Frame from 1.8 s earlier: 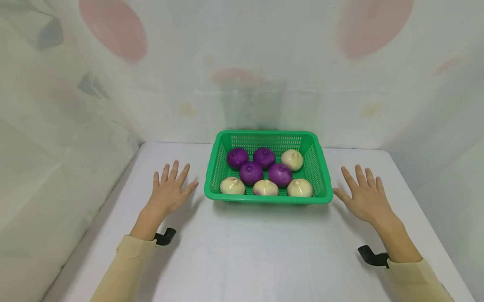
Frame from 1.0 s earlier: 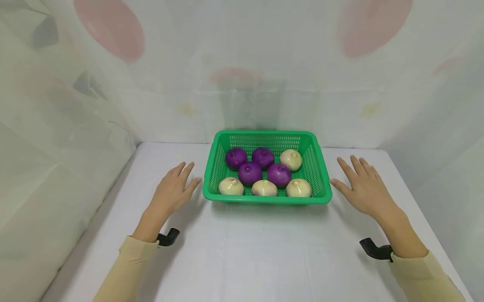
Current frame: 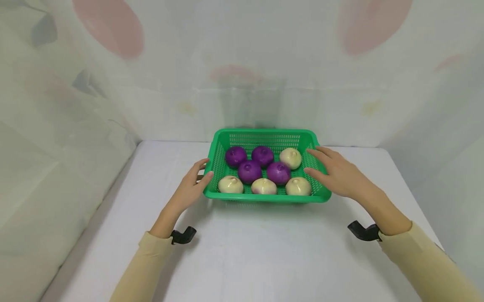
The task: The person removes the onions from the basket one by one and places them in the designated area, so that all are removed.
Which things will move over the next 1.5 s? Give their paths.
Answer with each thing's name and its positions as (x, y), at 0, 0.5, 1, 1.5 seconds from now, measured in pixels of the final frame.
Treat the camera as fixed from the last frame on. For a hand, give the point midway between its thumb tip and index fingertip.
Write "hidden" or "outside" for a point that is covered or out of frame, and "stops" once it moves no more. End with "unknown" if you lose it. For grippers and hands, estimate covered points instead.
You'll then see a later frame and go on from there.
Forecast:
right hand: (303, 161) (289, 160) (278, 163) (270, 169)

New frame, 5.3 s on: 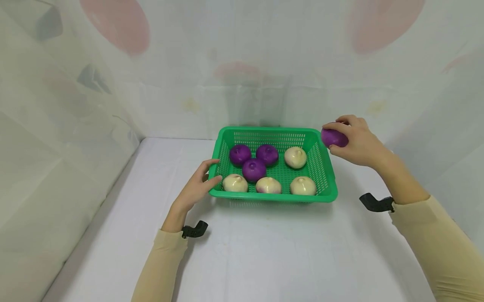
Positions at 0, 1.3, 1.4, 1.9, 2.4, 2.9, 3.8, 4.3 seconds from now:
purple onion: (335, 137) (339, 149) (338, 152) (336, 156) (338, 158) (338, 158) (338, 158) hidden
right hand: (325, 138) (330, 150) (329, 152) (325, 156) (331, 151) (333, 141) (310, 141) (296, 149)

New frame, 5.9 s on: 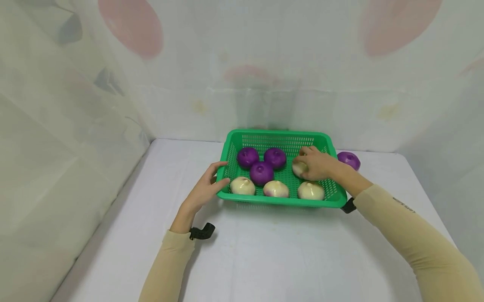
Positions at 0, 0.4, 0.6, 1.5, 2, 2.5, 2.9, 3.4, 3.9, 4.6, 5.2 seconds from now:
white onion: (302, 168) (300, 169) (300, 169) (307, 164) (320, 158) (338, 158) (351, 161) (358, 166) (354, 179) (353, 183) (353, 184)
right hand: (293, 170) (292, 171) (292, 171) (298, 167) (311, 162) (328, 161) (339, 162) (348, 168) (343, 179) (341, 183) (349, 172)

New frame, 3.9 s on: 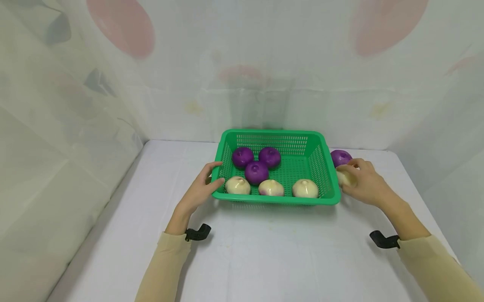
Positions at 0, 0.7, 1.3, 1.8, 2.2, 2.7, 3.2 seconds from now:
right hand: (336, 177) (335, 181) (343, 170) (343, 160) (334, 155) (311, 151) (291, 148)

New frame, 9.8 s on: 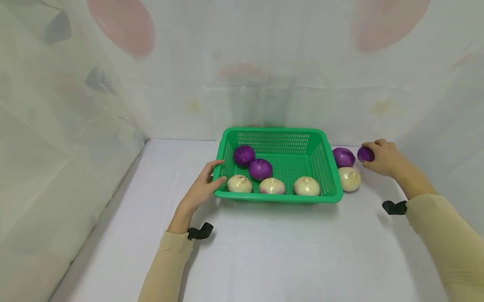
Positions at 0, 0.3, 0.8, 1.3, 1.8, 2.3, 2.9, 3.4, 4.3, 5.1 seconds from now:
right hand: (360, 154) (359, 157) (358, 157) (364, 144) (359, 138) (348, 140) (331, 153) (318, 163) (299, 178) (295, 187)

